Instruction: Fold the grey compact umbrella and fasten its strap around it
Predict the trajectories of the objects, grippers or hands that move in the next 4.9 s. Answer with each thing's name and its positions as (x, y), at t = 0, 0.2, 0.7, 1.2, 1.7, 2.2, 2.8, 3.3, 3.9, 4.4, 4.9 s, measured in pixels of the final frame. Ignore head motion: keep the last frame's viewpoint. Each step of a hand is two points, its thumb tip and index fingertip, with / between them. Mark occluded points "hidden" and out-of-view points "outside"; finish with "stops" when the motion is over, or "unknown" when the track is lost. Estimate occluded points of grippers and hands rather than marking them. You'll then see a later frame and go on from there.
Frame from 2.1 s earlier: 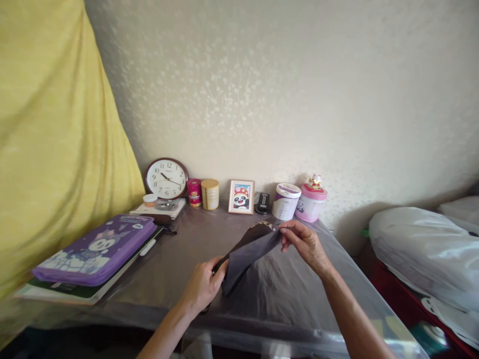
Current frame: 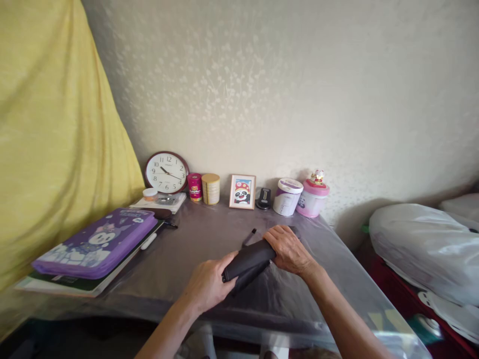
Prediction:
grey compact umbrella: (251, 258) (246, 251) (242, 238) (241, 234) (245, 241) (253, 253) (251, 252) (253, 261) (244, 238) stops
left hand: (235, 276)/(240, 253) (232, 269)/(237, 252) (225, 259)/(228, 245) (223, 256)/(225, 244) (228, 259)/(232, 250) (228, 258)/(226, 289) (228, 256)/(227, 239) (241, 281)/(241, 251) (229, 263)/(231, 242) (227, 261)/(229, 242) (228, 259)/(228, 243)
right hand: (273, 249)/(265, 245) (275, 244)/(262, 230) (275, 254)/(270, 248) (272, 248)/(269, 245) (282, 226)/(279, 224) (274, 224)/(271, 223) (275, 258)/(256, 238) (275, 252)/(269, 249) (286, 234)/(287, 234) (272, 250)/(269, 245) (281, 232)/(277, 230)

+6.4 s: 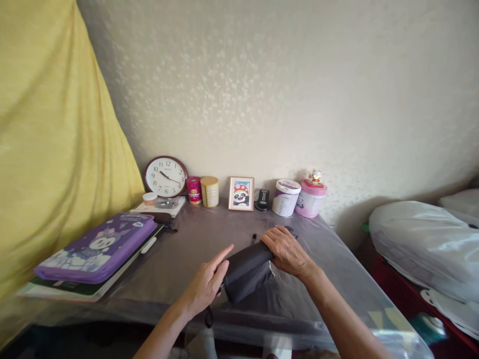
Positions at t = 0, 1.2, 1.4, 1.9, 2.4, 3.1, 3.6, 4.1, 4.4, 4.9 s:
grey compact umbrella: (250, 260) (240, 237) (238, 236) (237, 237) (244, 248) (246, 253) (251, 261) (242, 243) (237, 234) (235, 232)
left hand: (228, 260)/(232, 246) (225, 260)/(225, 238) (224, 258)/(222, 238) (222, 256)/(221, 239) unknown
right hand: (273, 249)/(263, 246) (270, 257)/(264, 248) (267, 253)/(262, 246) (269, 242)/(265, 244) (267, 229)/(264, 228) (271, 254)/(250, 238) (271, 247)/(261, 245) (282, 242)/(281, 241) (265, 258)/(261, 252) (265, 242)/(259, 239)

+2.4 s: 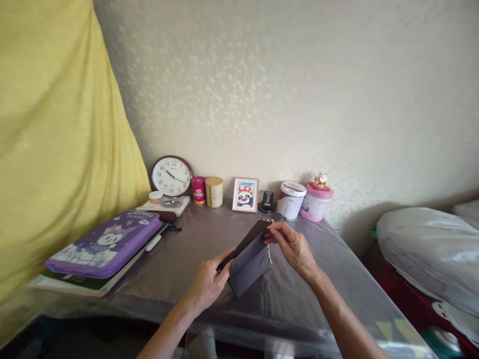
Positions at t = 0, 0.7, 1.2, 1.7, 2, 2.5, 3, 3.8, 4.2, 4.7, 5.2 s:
grey compact umbrella: (249, 249) (250, 255) (255, 264) (246, 245) (241, 235) (240, 233) (253, 251) (251, 257) (257, 264) (251, 249) (239, 233)
right hand: (272, 231)/(269, 230) (276, 257)/(254, 240) (276, 250)/(266, 247) (287, 245)/(286, 245) (270, 261)/(266, 255) (270, 245)/(264, 242) (268, 234)/(260, 232) (273, 251)/(254, 237) (277, 251)/(269, 250) (277, 243)/(267, 226) (266, 260)/(263, 256)

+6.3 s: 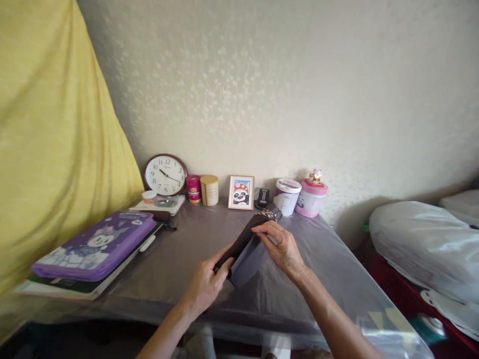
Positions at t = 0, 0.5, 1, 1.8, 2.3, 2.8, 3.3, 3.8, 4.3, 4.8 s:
grey compact umbrella: (246, 242) (250, 255) (241, 239) (238, 236) (237, 236) (243, 243) (254, 251) (252, 251) (248, 253) (254, 256)
left hand: (232, 258)/(235, 246) (238, 264)/(242, 259) (223, 250)/(220, 269) (218, 248)/(215, 266) (221, 251)/(223, 243) (234, 266)/(235, 245) (247, 284)/(250, 254) (249, 283)/(246, 283) (234, 285)/(236, 271) (251, 288)/(238, 256)
right hand: (260, 233)/(253, 231) (257, 236)/(248, 235) (292, 223)/(290, 223) (264, 244)/(263, 247) (264, 233)/(262, 235) (265, 229)/(263, 236) (267, 233)/(267, 237) (267, 232)/(265, 235) (265, 235)/(262, 237) (268, 233)/(268, 237)

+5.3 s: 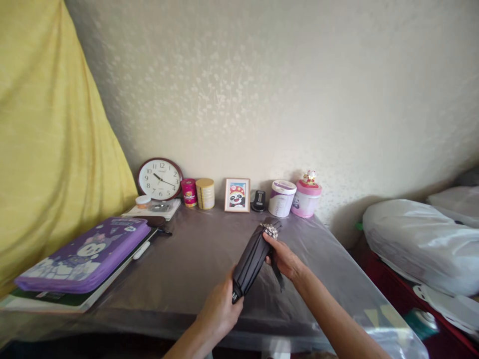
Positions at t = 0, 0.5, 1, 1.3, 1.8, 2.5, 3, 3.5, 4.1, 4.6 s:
grey compact umbrella: (251, 261) (249, 273) (243, 276) (243, 280) (235, 283) (231, 280) (226, 280) (228, 281) (226, 275) (231, 278)
left hand: (242, 297)/(241, 270) (241, 264)/(254, 282) (250, 277)/(252, 269) (244, 268)/(257, 272) (243, 270)/(244, 267) (237, 265)/(239, 265) (237, 265)/(238, 261) (237, 267)/(239, 263) (235, 260)/(236, 260) (241, 277)/(234, 253)
right hand: (262, 235)/(261, 241) (261, 235)/(257, 245) (252, 240)/(249, 249) (253, 240)/(249, 252) (252, 248)/(246, 249) (260, 256)/(264, 258) (257, 258)/(254, 250) (256, 251)/(252, 250) (259, 246)/(254, 251) (239, 259)/(233, 264)

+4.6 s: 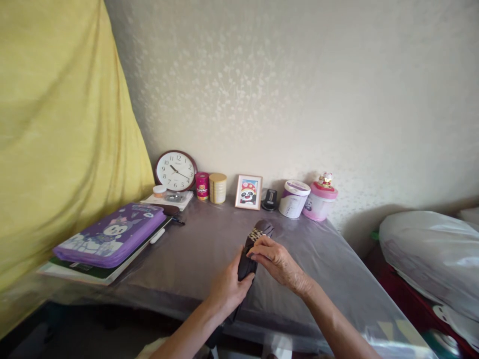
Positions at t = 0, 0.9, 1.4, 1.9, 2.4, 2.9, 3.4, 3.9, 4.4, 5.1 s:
grey compact umbrella: (242, 272) (241, 271) (253, 275) (262, 268) (265, 265) (266, 260) (261, 260) (254, 253) (253, 251) (249, 247)
left hand: (252, 273)/(246, 249) (249, 269)/(244, 245) (260, 284)/(247, 250) (267, 288)/(261, 276) (264, 296)/(256, 263) (245, 286)/(253, 254) (250, 285)/(247, 257) (237, 277)/(241, 251) (232, 276)/(240, 249) (236, 266)/(238, 244)
right hand: (253, 255)/(246, 259) (258, 242)/(265, 245) (267, 231)/(271, 232) (281, 223)/(278, 229) (286, 222)/(285, 227) (290, 223)/(287, 228) (284, 228)/(281, 229) (272, 240)/(273, 232) (272, 239)/(274, 229) (269, 236)/(271, 241)

